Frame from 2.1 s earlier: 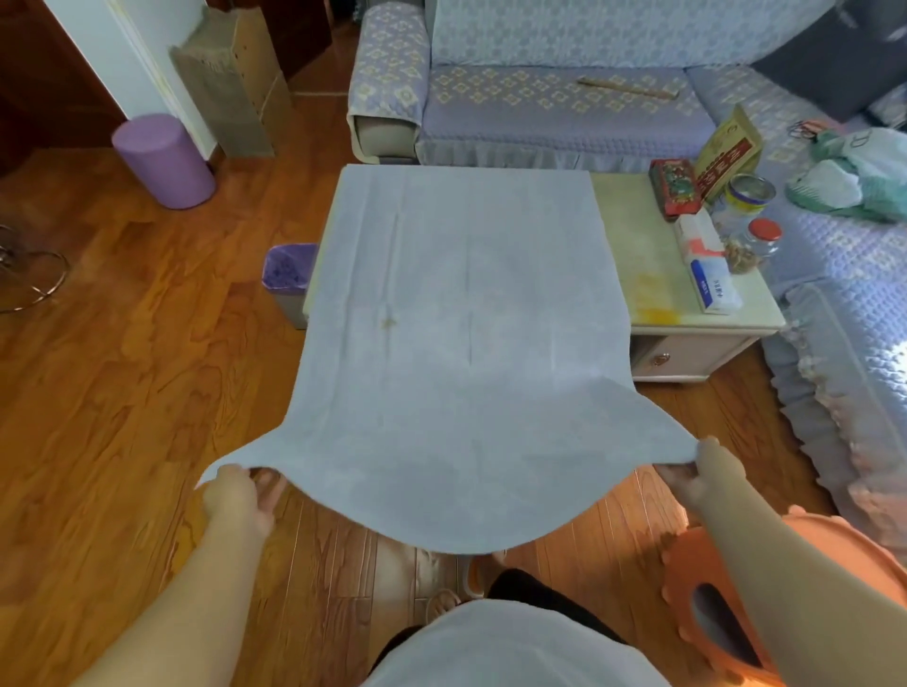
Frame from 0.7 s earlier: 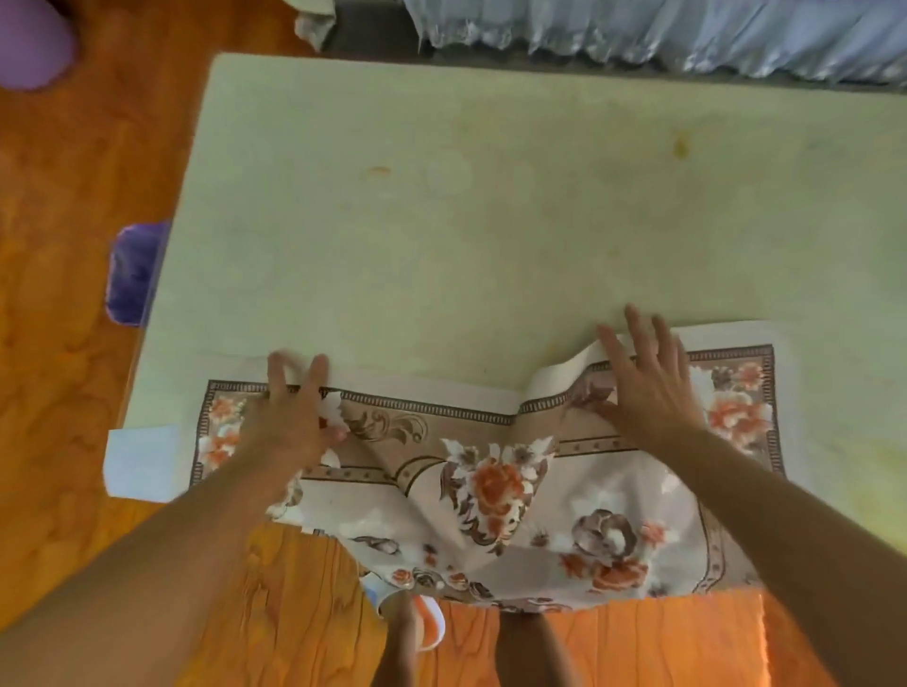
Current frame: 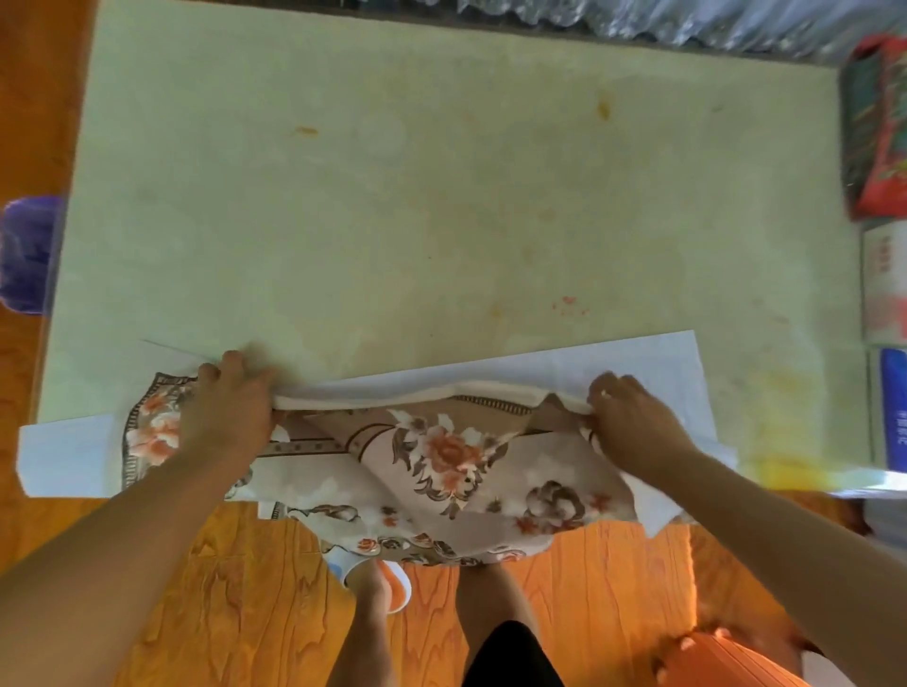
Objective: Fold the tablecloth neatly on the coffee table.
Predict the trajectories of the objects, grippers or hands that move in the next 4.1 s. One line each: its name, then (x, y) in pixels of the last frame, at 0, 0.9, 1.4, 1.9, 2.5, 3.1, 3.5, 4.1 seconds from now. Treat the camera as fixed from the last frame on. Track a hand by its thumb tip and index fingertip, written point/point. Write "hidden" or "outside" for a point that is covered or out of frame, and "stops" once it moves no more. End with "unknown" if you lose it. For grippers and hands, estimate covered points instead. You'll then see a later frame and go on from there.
floral tablecloth with white backing: (439, 460) (438, 464) (450, 472) (492, 293) (468, 318) (398, 266) (388, 257) (369, 260)
left hand: (265, 415)/(261, 394) (250, 445)/(243, 397) (164, 489)/(193, 450) (212, 84)/(204, 35) (307, 246)/(282, 227) (180, 155)/(137, 125) (232, 160)/(210, 116) (215, 187)/(186, 137)
right hand: (602, 424)/(605, 417) (603, 374)/(582, 352) (666, 375)/(643, 354) (706, 91)/(720, 73) (445, 230)/(455, 190) (392, 199)/(413, 156) (382, 190)/(414, 150) (377, 223)/(408, 183)

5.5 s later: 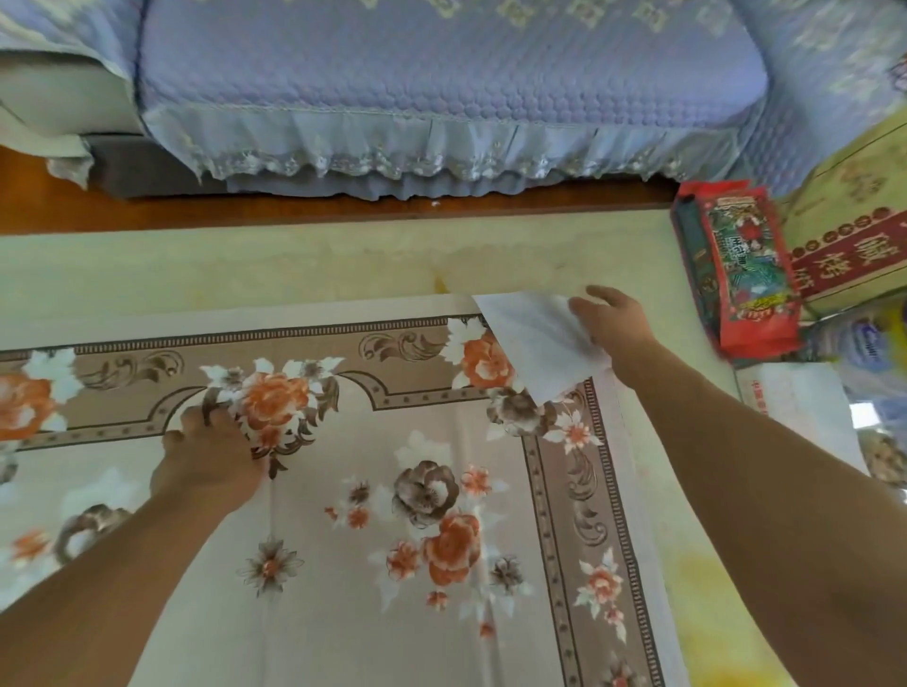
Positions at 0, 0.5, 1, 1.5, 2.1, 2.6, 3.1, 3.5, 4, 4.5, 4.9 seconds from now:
floral tablecloth with white backing: (319, 517) (318, 513) (323, 514) (318, 517) (306, 525) (278, 544) (257, 516) (252, 509) (265, 504) (259, 491) (280, 439)
left hand: (261, 450)/(208, 417) (263, 452)/(212, 415) (261, 453)/(208, 410) (279, 462)/(213, 410) (298, 479)/(217, 412) (265, 460)/(225, 416) (208, 465)/(213, 420) (193, 353)/(179, 316) (59, 334)/(55, 350) (49, 319)/(39, 341) (30, 246)/(38, 257)
right hand: (573, 306)/(579, 294) (529, 425)/(510, 380) (519, 406)/(487, 357) (484, 385)/(505, 338) (494, 395)/(517, 346) (386, 339)/(376, 308) (340, 326)/(354, 301) (367, 314)/(367, 317) (393, 314)/(398, 313) (407, 307)/(398, 309) (411, 254)/(402, 240)

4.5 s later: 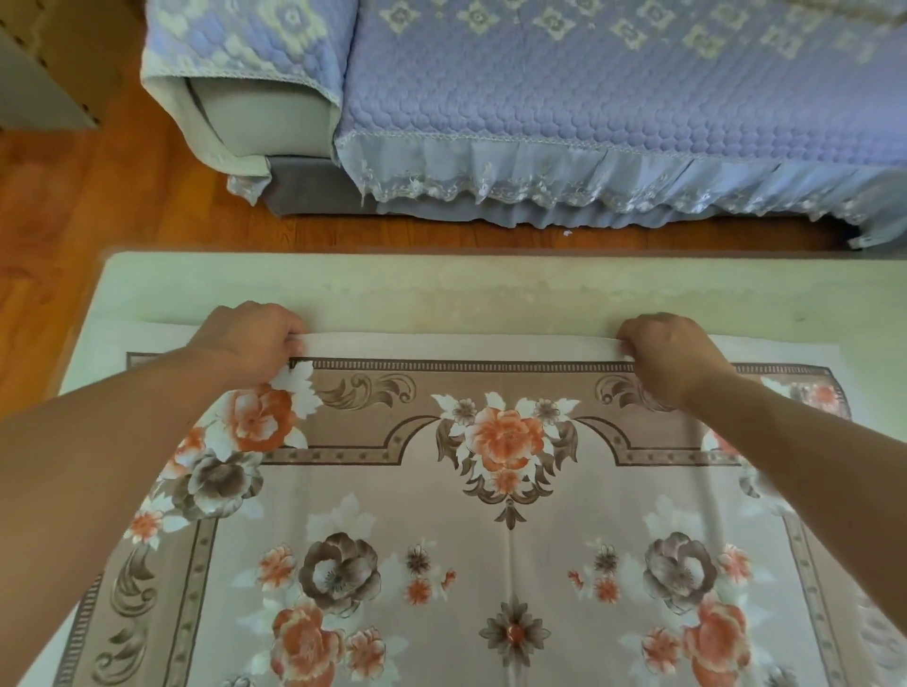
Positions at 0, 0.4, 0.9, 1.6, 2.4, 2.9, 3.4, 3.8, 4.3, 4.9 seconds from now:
floral tablecloth with white backing: (496, 545) (500, 485) (501, 460) (477, 552) outside outside outside (444, 633) (428, 639) outside
left hand: (295, 339)/(288, 361) (288, 267)/(295, 279) (341, 303)/(339, 246) outside outside outside outside outside outside outside
right hand: (643, 354)/(632, 355) (637, 295)/(626, 279) (605, 262)/(613, 234) outside outside outside outside outside outside outside

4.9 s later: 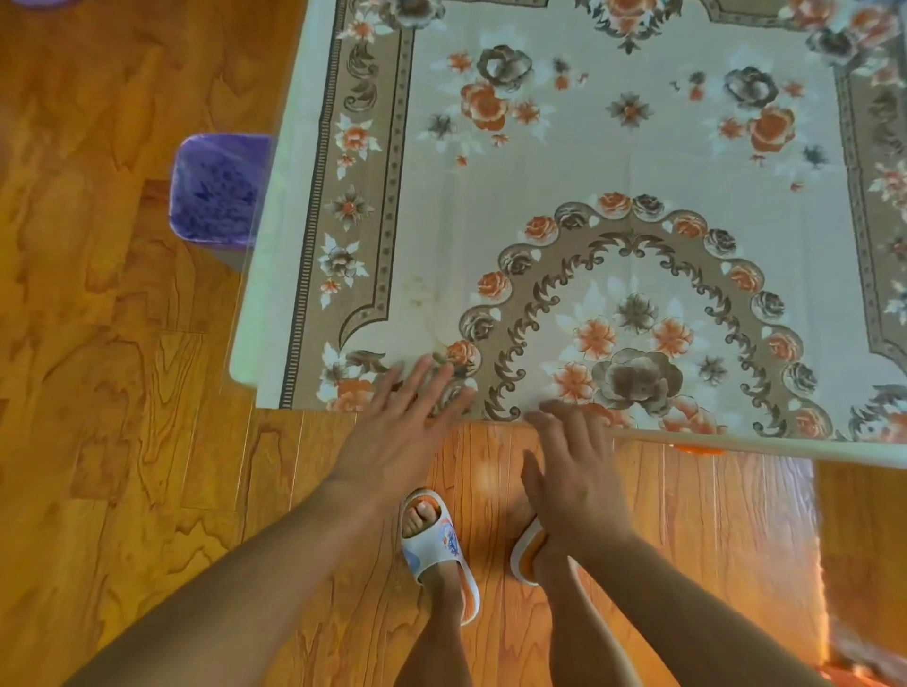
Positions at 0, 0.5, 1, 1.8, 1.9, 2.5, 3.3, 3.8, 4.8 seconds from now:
floral tablecloth with white backing: (609, 198) (604, 197) (593, 190) (563, 164) (566, 158) (632, 168) (709, 172) (694, 164) (510, 143)
left hand: (418, 428)/(463, 376) (346, 426)/(414, 384) (317, 381)/(379, 339) (341, 372)/(334, 316) (338, 374)/(331, 318) (611, 415)/(596, 351) (612, 395)/(632, 336) (628, 393)/(619, 339) (344, 371)/(354, 331)
right hand: (531, 456)/(530, 420) (537, 432)/(524, 394) (560, 411)/(530, 354) (400, 396)/(421, 343) (475, 406)/(497, 354) (690, 419)/(710, 376) outside outside/(887, 394) (634, 361)/(663, 330)

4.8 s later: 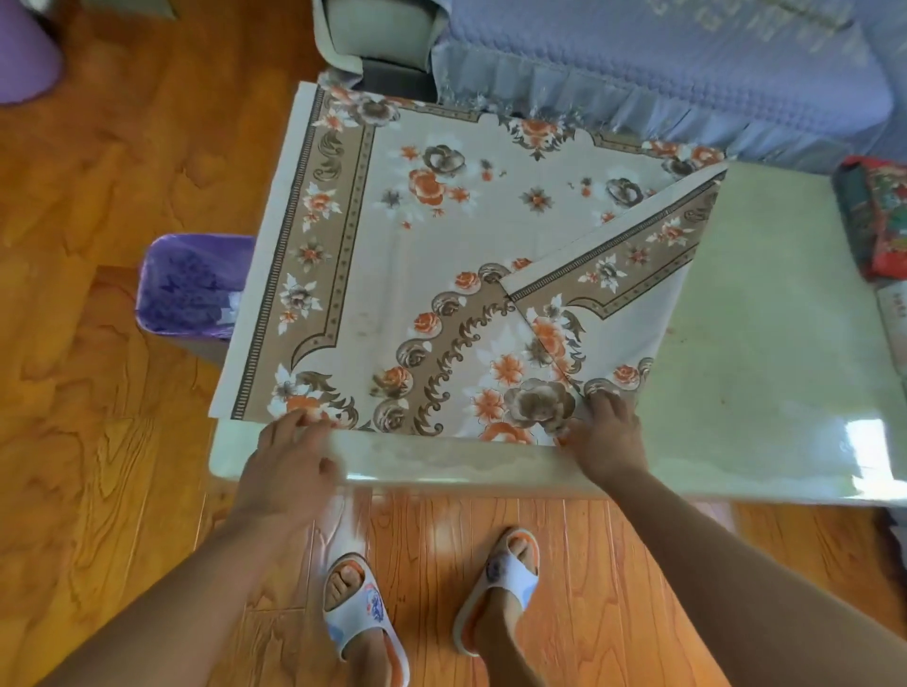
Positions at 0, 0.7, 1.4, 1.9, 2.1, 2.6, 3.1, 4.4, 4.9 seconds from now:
floral tablecloth with white backing: (461, 262) (466, 270) (491, 259) (553, 306) (562, 310) (452, 304) (365, 334) (381, 320) (458, 271)
left hand: (325, 456)/(332, 418) (275, 377)/(277, 376) (312, 408)/(321, 408) (327, 500)/(329, 487) (329, 485)/(346, 466) (322, 506)/(333, 503) (190, 535)/(177, 490) (204, 493)/(216, 496) (370, 386)/(373, 382)
right hand: (570, 430)/(590, 403) (554, 370)/(567, 336) (692, 333)/(691, 344) (788, 465)/(767, 473) (824, 477)/(792, 484) (524, 377)/(528, 310) (254, 510)/(234, 457) (530, 528)/(533, 487) (629, 393)/(630, 388)

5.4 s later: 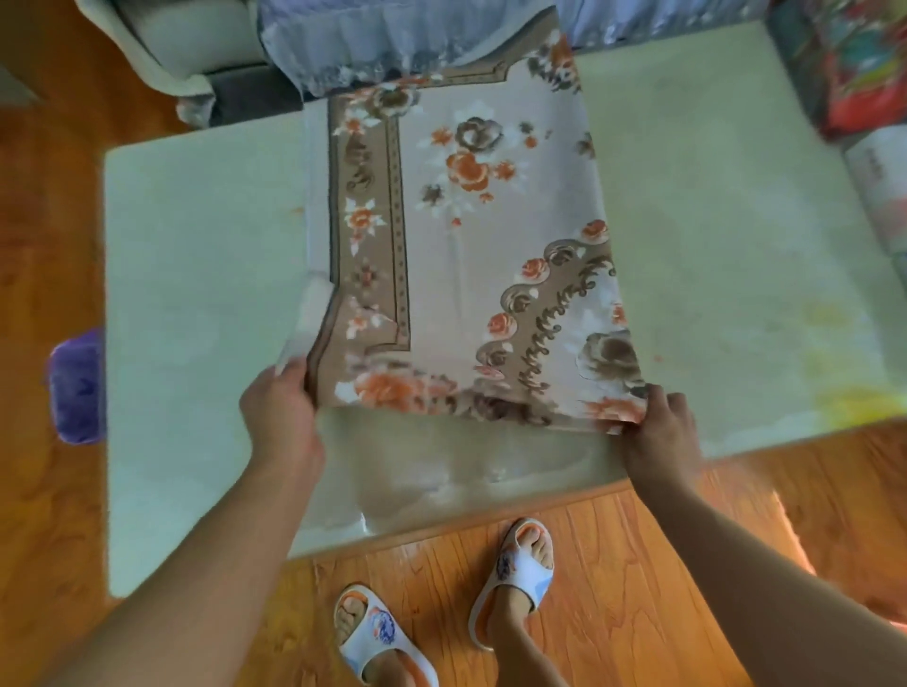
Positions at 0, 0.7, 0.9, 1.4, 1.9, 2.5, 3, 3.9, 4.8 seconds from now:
floral tablecloth with white backing: (461, 248) (412, 305) (423, 314) (421, 318) (401, 310) (405, 321) (397, 314) (397, 305) (365, 314)
left hand: (311, 363)/(312, 372) (298, 518)/(303, 510) (308, 530)/(311, 519) (297, 555)/(316, 544) (292, 561)/(309, 552) (321, 561)/(333, 559) (316, 578)/(335, 570) (296, 559)/(300, 555) (210, 526)/(228, 521)
right hand: (632, 431)/(639, 395) (609, 459)/(591, 399) (616, 468)/(613, 414) (492, 520)/(445, 479) (457, 554)/(438, 492) (431, 446)/(442, 393) (418, 451)/(426, 392) (535, 451)/(546, 411) (537, 488)/(548, 502)

